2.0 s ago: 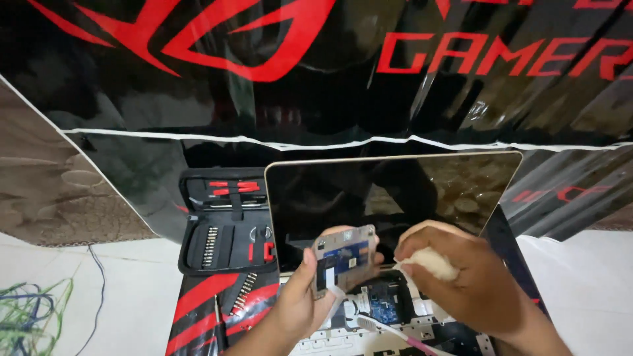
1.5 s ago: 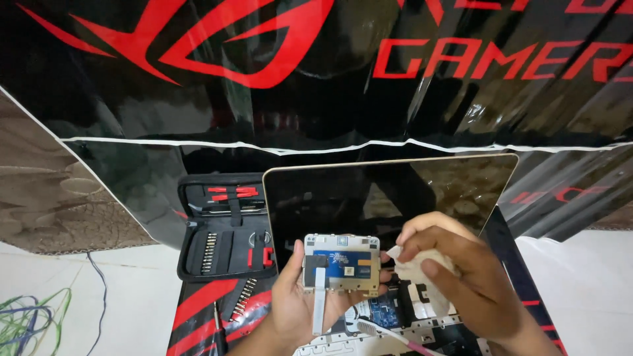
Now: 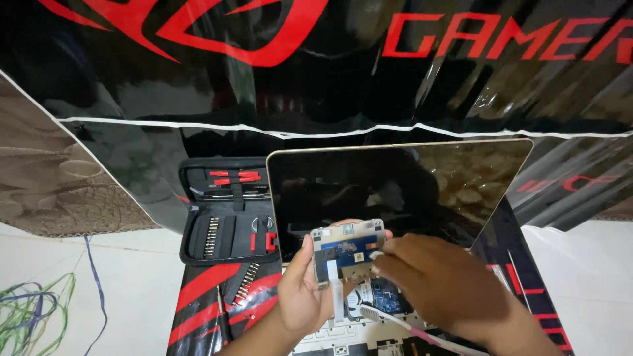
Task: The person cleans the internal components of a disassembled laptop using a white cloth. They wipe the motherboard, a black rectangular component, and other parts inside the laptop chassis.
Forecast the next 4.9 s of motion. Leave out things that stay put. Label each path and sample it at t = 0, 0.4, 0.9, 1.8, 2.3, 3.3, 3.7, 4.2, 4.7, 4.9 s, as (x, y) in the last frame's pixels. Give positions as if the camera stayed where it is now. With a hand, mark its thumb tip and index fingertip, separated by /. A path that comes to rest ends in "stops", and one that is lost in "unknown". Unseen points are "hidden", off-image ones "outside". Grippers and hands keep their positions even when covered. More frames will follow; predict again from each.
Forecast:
laptop touchpad module with blue circuit board and ribbon cable: (349, 253) (351, 252) (354, 254) (360, 279) (363, 272) (365, 271) stops
white cloth: (376, 256) (354, 266) (359, 265) (368, 263) (395, 253) (413, 259) (403, 257) (396, 254) (392, 258) (409, 261)
left hand: (308, 234)/(362, 222) (315, 244)/(364, 230) (320, 245)/(366, 232) (335, 263)/(373, 248) (329, 259)/(372, 241) (330, 264)/(369, 240) (326, 265)/(369, 238) (339, 276)/(368, 238) (339, 274)/(370, 240) (338, 282)/(371, 242)
right hand: (390, 279)/(375, 265) (372, 286)/(359, 276) (375, 292)/(362, 276) (374, 281)/(358, 266) (395, 263)/(385, 254) (403, 266)/(388, 239) (407, 261)/(390, 253) (396, 251)/(384, 241) (391, 259)/(379, 245) (397, 261)/(389, 244)

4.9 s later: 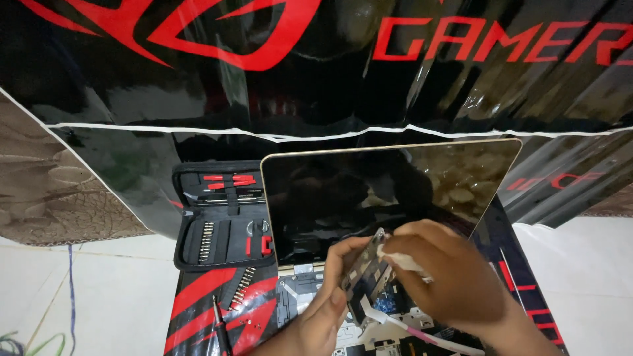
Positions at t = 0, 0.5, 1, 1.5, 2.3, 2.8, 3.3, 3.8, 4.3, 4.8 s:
laptop touchpad module with blue circuit board and ribbon cable: (365, 275) (368, 278) (369, 280) (360, 277) (361, 275) (359, 268) (358, 267) (356, 265) (346, 258) (356, 258)
white cloth: (405, 262) (410, 249) (402, 259) (386, 267) (375, 268) (399, 254) (396, 259) (394, 275) (394, 270) (428, 260)
left hand: (336, 285)/(368, 244) (337, 283)/(378, 248) (340, 279)/(378, 251) (329, 262)/(372, 244) (336, 266)/(373, 245) (316, 247)/(369, 238) (318, 248)/(369, 238) (315, 245)/(366, 234) (301, 243)/(343, 233) (363, 268)/(358, 258)
right hand: (394, 262)/(385, 246) (412, 253)/(396, 239) (401, 259)/(387, 250) (389, 270)/(375, 256) (384, 274)/(368, 264) (401, 260)/(392, 246) (395, 266)/(388, 247) (402, 280)/(383, 262) (396, 275)/(388, 267) (408, 259)/(399, 257)

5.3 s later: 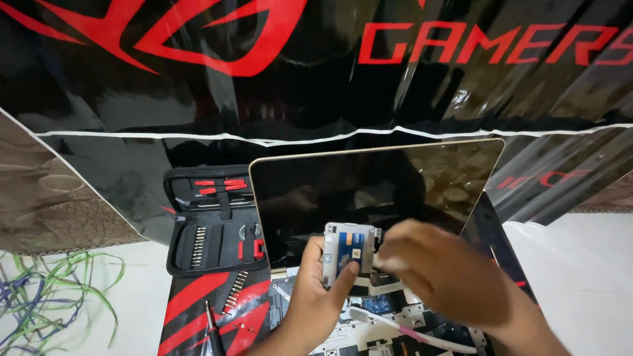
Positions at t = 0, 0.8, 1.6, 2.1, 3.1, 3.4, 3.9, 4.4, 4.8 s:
laptop touchpad module with blue circuit board and ribbon cable: (349, 254) (347, 254) (356, 262) (356, 266) (357, 267) (351, 266) (350, 265) (341, 261) (340, 264)
white cloth: (380, 263) (388, 269) (385, 251) (382, 253) (391, 255) (393, 254) (386, 257) (368, 254) (386, 221)
left hand: (360, 263)/(348, 239) (357, 265)/(344, 243) (368, 274)/(359, 263) (369, 280)/(357, 268) (368, 282)/(353, 265) (361, 279)/(344, 263) (354, 280)/(337, 262) (352, 275)/(336, 250) (354, 270)/(345, 241)
right hand: (396, 262)/(377, 257) (383, 269)/(373, 263) (377, 254)/(372, 237) (376, 252)/(370, 247) (380, 254)/(375, 247) (378, 250)/(381, 244) (388, 253)/(374, 246) (355, 262)/(355, 244) (365, 262)/(358, 241)

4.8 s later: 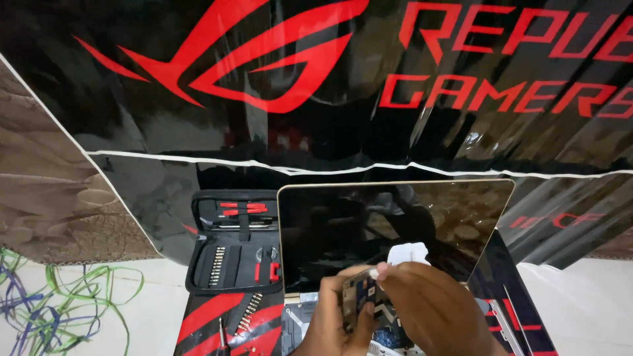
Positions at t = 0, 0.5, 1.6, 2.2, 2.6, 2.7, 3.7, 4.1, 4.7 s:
laptop touchpad module with blue circuit board and ribbon cable: (359, 295) (351, 289) (362, 292) (369, 304) stops
white cloth: (407, 255) (386, 255) (398, 258) (389, 286) (402, 267) (398, 268) (391, 269) (387, 275) (383, 282)
left hand: (374, 301)/(364, 272) (368, 300)/(354, 278) (369, 308)/(362, 285) (375, 315)/(379, 274) (378, 312)/(367, 285) (378, 313)/(367, 287) (375, 316)/(371, 275) (379, 317)/(369, 281) (383, 318)/(374, 292)
right hand: (385, 295)/(380, 273) (376, 293)/(367, 268) (379, 288)/(372, 284) (396, 285)/(387, 292) (384, 300)/(377, 282) (379, 300)/(375, 282) (390, 296)/(384, 294) (379, 297)/(380, 299) (384, 298)/(379, 290)

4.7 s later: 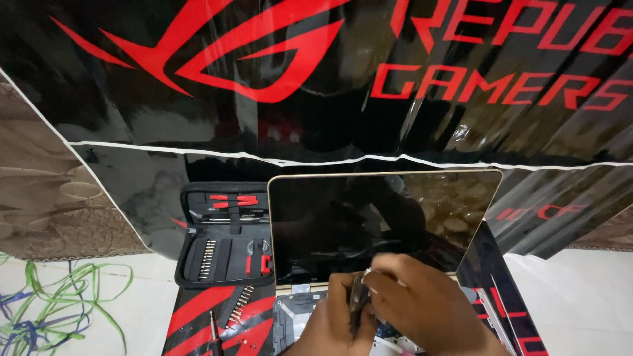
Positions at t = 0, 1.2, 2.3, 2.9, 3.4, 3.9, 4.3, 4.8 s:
laptop touchpad module with blue circuit board and ribbon cable: (357, 297) (362, 275) (363, 273) (357, 281) (358, 284) (360, 292) (359, 289) (388, 294)
white cloth: (373, 272) (384, 267) hidden (413, 256) (419, 261) (426, 268) (433, 275) (444, 286)
left hand: (373, 307)/(364, 283) (370, 286)/(367, 272) (368, 288)/(358, 250) (373, 293)/(364, 256) (370, 295)/(366, 262) (374, 295)/(368, 265) (373, 292)/(368, 265) (381, 301)/(381, 266)
right hand: (374, 287)/(369, 280) (383, 272)/(380, 259) (385, 274)/(379, 255) (377, 291)/(366, 268) (379, 298)/(374, 285) (381, 293)/(372, 280) (384, 301)/(364, 274) (421, 293)/(415, 279)

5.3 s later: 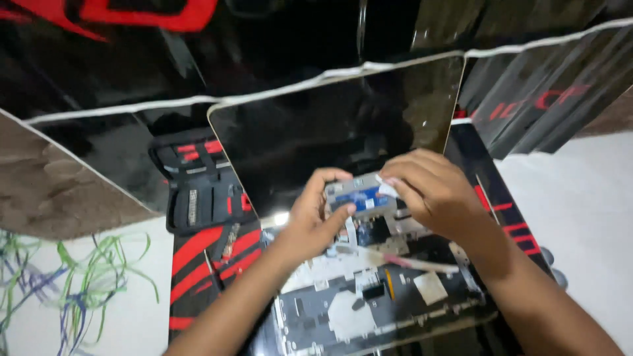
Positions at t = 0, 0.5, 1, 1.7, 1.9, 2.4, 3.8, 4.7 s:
laptop touchpad module with blue circuit board and ribbon cable: (360, 197) (348, 219) (350, 221) (350, 220) (352, 221) (346, 213) (358, 225) (357, 227)
white cloth: (388, 187) (386, 197) (376, 206) (376, 213) (375, 212) (390, 211) (417, 219) (414, 227)
left hand: (353, 206)/(348, 181) (339, 223)/(336, 197) (342, 226)/(341, 202) (343, 226)/(344, 202) (345, 228)/(347, 205) (337, 225)/(333, 202) (326, 226)/(338, 224) (332, 225)/(336, 217)
right hand: (392, 177)/(386, 178) (389, 200)/(384, 190) (385, 219)/(372, 206) (381, 232)/(366, 216) (377, 230)/(367, 216) (406, 209)/(387, 201) (389, 228)/(382, 205) (385, 233)/(377, 211)

